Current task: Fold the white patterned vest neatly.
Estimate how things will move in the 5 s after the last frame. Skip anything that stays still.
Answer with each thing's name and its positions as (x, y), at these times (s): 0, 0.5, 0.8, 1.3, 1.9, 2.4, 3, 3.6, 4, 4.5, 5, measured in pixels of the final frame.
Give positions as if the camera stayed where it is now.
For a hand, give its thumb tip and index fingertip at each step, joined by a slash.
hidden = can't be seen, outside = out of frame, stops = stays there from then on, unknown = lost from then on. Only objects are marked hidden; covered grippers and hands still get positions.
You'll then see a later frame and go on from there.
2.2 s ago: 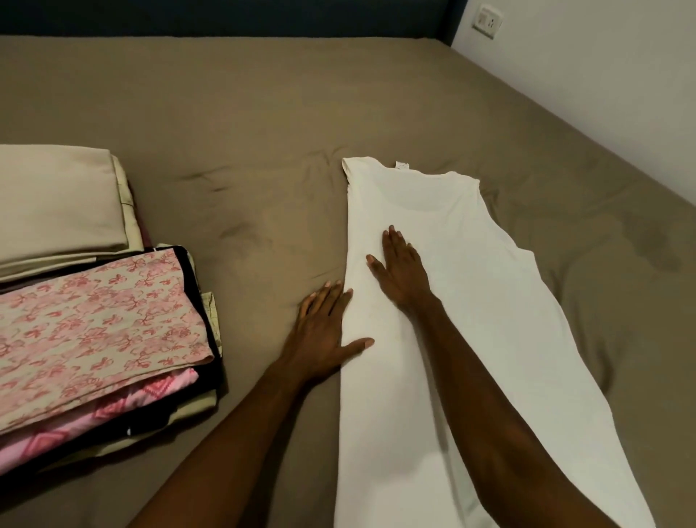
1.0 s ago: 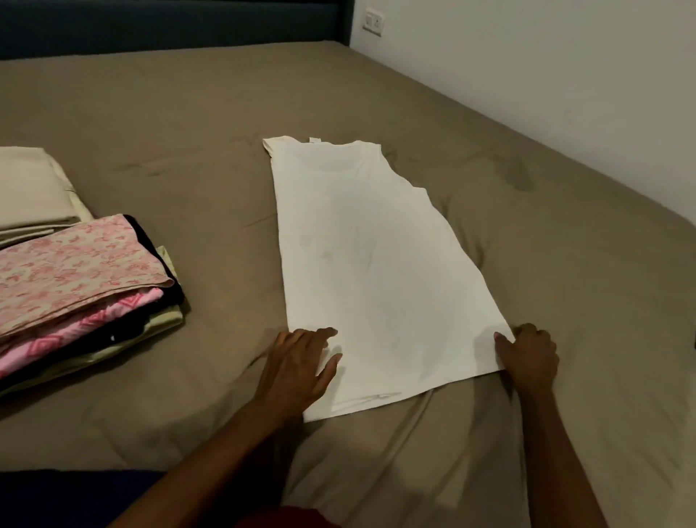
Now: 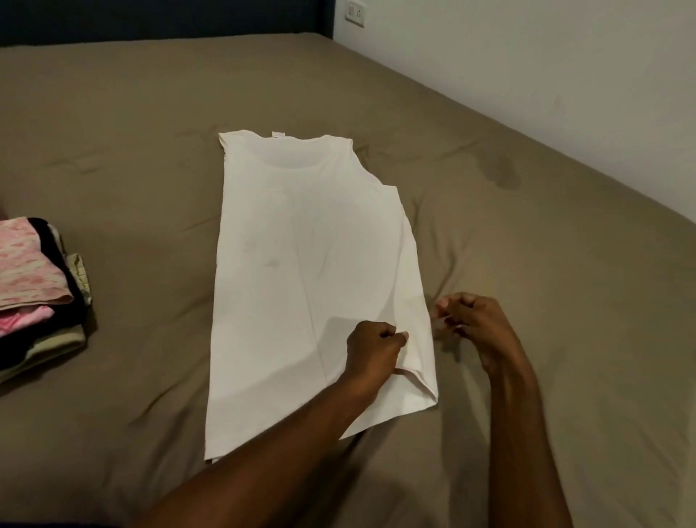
white vest with mountain print: (315, 278) (315, 280) (314, 279) (320, 283) (296, 279) (283, 297) (278, 292) (273, 233) (282, 225) (268, 270) (268, 317)
left hand: (405, 328)/(400, 345) (412, 332)/(406, 321) (406, 331)/(399, 320) (403, 345)/(396, 337) (338, 382)/(325, 381) (341, 425)/(322, 428) (183, 389)/(210, 359) (223, 278)/(233, 283) (230, 283)/(235, 287) (167, 348)/(173, 356) (138, 427)/(137, 433)
right hand: (441, 310)/(436, 311) (397, 233)/(395, 217) (395, 223)/(399, 210) (416, 212)/(411, 209) (291, 201)/(292, 199) (313, 309)/(329, 272) (411, 363)/(392, 324) (360, 280)/(347, 280) (354, 258)/(354, 271) (350, 321)/(341, 336) (349, 395)/(338, 409)

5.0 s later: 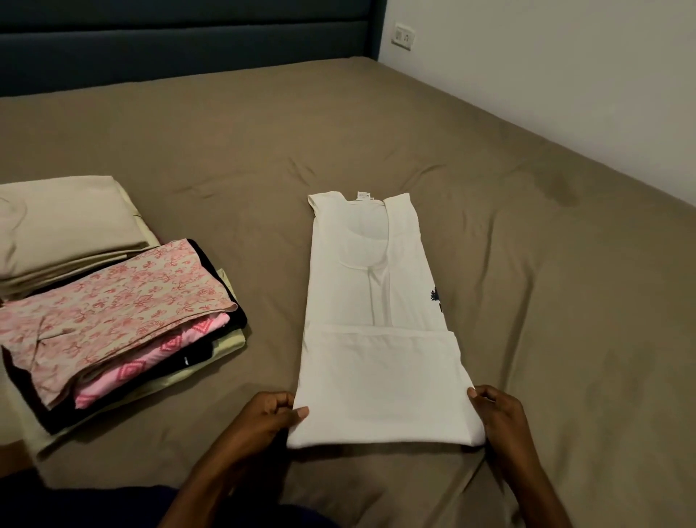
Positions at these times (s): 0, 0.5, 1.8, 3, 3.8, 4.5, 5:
white vest with mountain print: (378, 324) (372, 325) (372, 325) (373, 287) (371, 272) (365, 340) (363, 347)
left hand: (316, 411)/(310, 417) (350, 326)/(344, 318) (335, 281)/(339, 270) (310, 348)/(321, 343) (313, 286)/(315, 295) (287, 388)/(293, 379) (295, 406)/(281, 388)
right hand: (470, 393)/(462, 405) (425, 306)/(423, 298) (378, 272)/(398, 246) (456, 340)/(446, 328) (440, 301)/(434, 303) (450, 381)/(444, 384) (440, 358)/(451, 369)

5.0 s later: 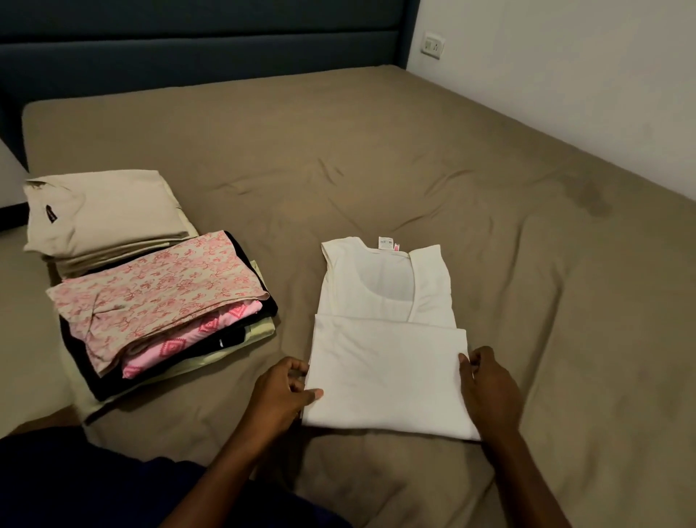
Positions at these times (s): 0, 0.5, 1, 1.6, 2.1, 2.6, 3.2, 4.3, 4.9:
white vest with mountain print: (387, 343) (379, 342) (400, 312) (399, 305) (399, 307) (398, 313) (400, 318) (389, 337) (395, 332)
left hand: (321, 393)/(308, 375) (332, 288)/(314, 279) (337, 239)/(329, 241) (340, 238)/(335, 233) (332, 257)/(333, 239) (332, 244)/(333, 234) (342, 245)/(328, 243) (310, 371)/(311, 326) (317, 356)/(330, 339)
right hand: (464, 357)/(476, 369) (405, 294)/(407, 290) (342, 264)/(341, 245) (338, 271)/(345, 256) (342, 262)/(340, 240) (340, 265)/(339, 241) (338, 269)/(338, 252) (477, 357)/(467, 330) (464, 359)/(452, 339)

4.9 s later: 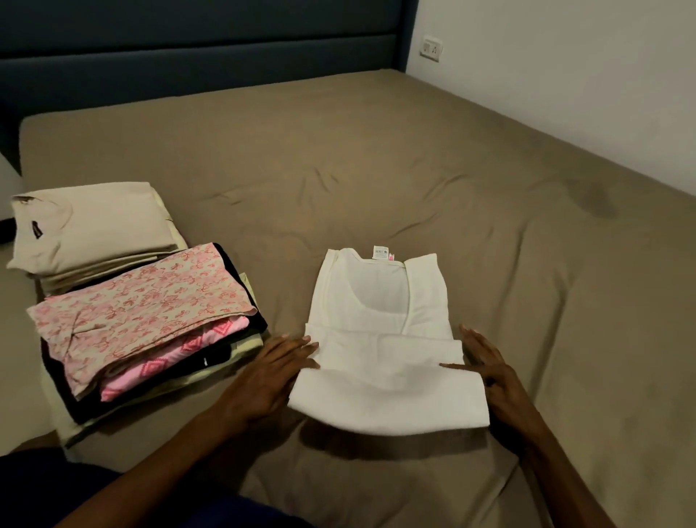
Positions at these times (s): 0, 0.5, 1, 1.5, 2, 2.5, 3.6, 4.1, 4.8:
white vest with mountain print: (386, 348) (383, 281) (387, 283) (375, 337) (368, 352) (368, 352) (368, 352) (378, 351) (362, 323)
left hand: (304, 375)/(318, 356) (338, 274)/(329, 285) (316, 257)/(314, 264) (297, 331)/(293, 332) (288, 379)/(292, 340) (359, 350)/(318, 298) (332, 368)/(297, 330) (318, 325)/(307, 339) (295, 298)/(302, 294)
right hand: (459, 376)/(447, 355) (438, 286)/(435, 294) (447, 295)/(447, 293) (450, 346)/(450, 337) (429, 344)/(441, 326) (387, 333)/(409, 302) (406, 359)/(445, 341) (432, 328)/(430, 339) (412, 305)/(402, 308)

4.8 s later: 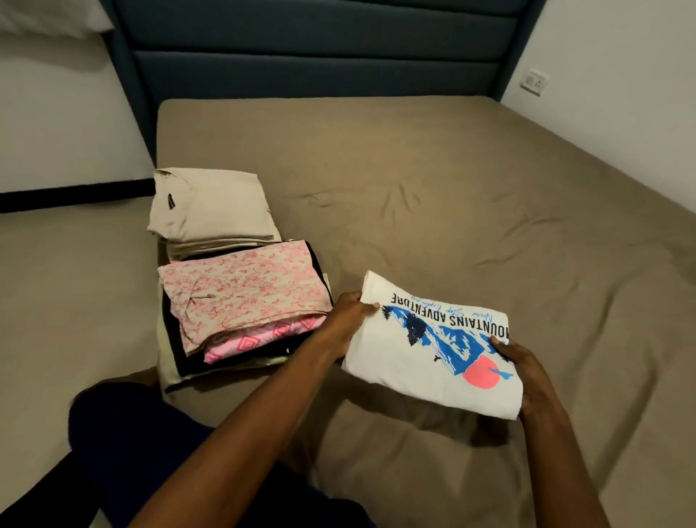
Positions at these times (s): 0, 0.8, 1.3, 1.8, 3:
white vest with mountain print: (435, 348) (222, 203) (216, 175) (222, 216) (213, 206)
left hand: (377, 310)/(382, 307) (157, 184)/(166, 188) (167, 121)/(174, 130) (227, 166)/(225, 171) (194, 171)/(166, 165)
right hand: (489, 343)/(474, 342) (269, 190)/(267, 196) (263, 196)/(259, 193) (234, 235)/(242, 229) (225, 189)/(246, 183)

